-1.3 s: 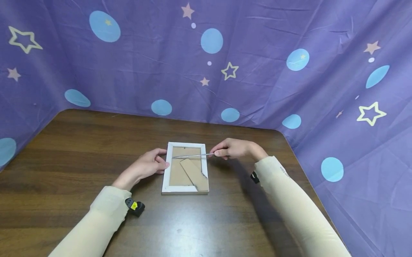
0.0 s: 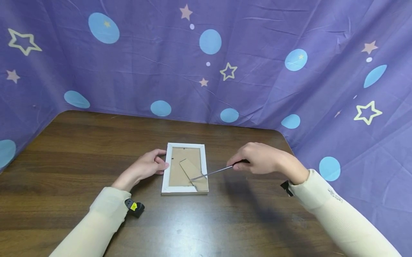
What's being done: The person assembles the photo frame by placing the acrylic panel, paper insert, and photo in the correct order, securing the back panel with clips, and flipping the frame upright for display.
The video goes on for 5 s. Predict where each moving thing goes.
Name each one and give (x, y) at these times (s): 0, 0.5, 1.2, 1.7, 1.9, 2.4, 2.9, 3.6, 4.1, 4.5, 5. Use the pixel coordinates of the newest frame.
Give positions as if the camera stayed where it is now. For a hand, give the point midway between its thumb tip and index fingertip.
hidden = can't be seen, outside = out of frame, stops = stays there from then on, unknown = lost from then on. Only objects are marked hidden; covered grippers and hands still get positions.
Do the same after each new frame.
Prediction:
right hand: (226, 168) (225, 171) (224, 173) (223, 176) (222, 175) (217, 172) (213, 170) (219, 174) (219, 174) (219, 170) (220, 168)

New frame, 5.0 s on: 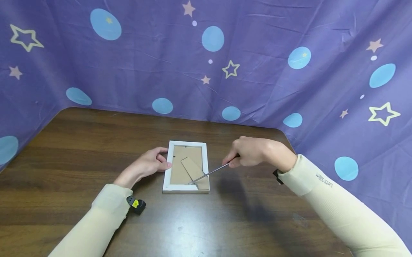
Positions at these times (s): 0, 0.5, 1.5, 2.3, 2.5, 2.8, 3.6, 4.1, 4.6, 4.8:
right hand: (222, 167) (219, 166) (215, 166) (218, 162) (219, 160) (220, 158) (224, 169) stops

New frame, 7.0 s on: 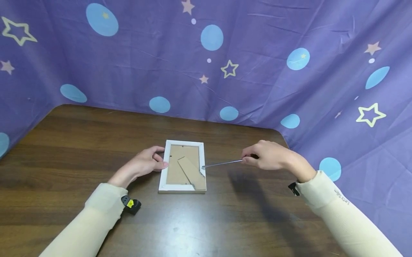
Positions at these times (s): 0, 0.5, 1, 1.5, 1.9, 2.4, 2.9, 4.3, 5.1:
screwdriver with black and yellow handle: (237, 161) (235, 162) (235, 162) (235, 162) (232, 160) (229, 159) (225, 158) (215, 154) (208, 150)
right hand: (238, 162) (235, 163) (235, 163) (235, 164) (237, 163) (235, 160) (231, 159) (221, 150) (212, 141)

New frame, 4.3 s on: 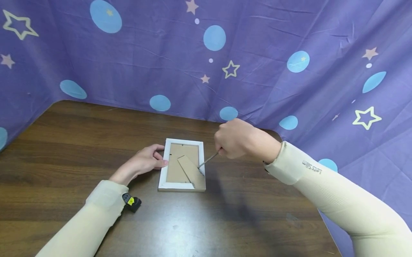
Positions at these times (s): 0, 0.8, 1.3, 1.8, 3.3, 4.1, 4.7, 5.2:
screwdriver with black and yellow handle: (216, 153) (211, 149) (210, 149) (206, 150) (226, 148) (247, 145) (242, 144) (240, 141)
right hand: (222, 149) (214, 140) (210, 139) (203, 136) (228, 148) (247, 148) (241, 146) (239, 143)

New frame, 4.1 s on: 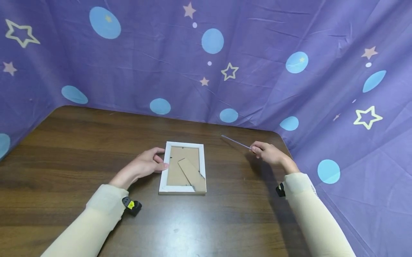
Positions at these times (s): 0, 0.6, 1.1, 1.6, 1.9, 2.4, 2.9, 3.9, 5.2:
wooden photo frame: (183, 168) (183, 168) (183, 168) (183, 168) (183, 168) (183, 168) (183, 168) (184, 168) (184, 156)
screwdriver with black and yellow handle: (247, 147) (242, 146) (240, 143) (239, 143) (239, 144) (245, 144) stops
left hand: (162, 158) (162, 158) (162, 159) (162, 158) (162, 158) (162, 159) (162, 160) (163, 169) (169, 152)
right hand: (247, 150) (241, 148) (239, 145) (239, 144) (239, 142) (231, 135) (214, 136) (199, 152) (201, 144)

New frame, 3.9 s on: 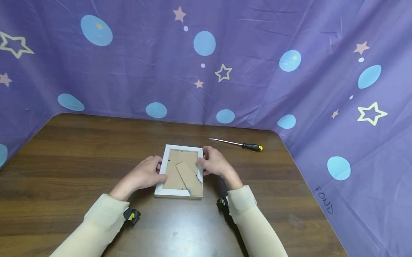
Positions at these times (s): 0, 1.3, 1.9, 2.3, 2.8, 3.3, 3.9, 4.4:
wooden photo frame: (181, 171) (180, 158) (177, 153) (178, 153) (181, 152) (190, 153) (196, 157) (196, 163)
left hand: (160, 172) (164, 155) (162, 148) (166, 148) (173, 152) (182, 161) (188, 171) (186, 174)
right hand: (195, 153) (197, 146) (197, 142) (198, 139) (201, 136) (203, 135) (205, 135) (206, 141)

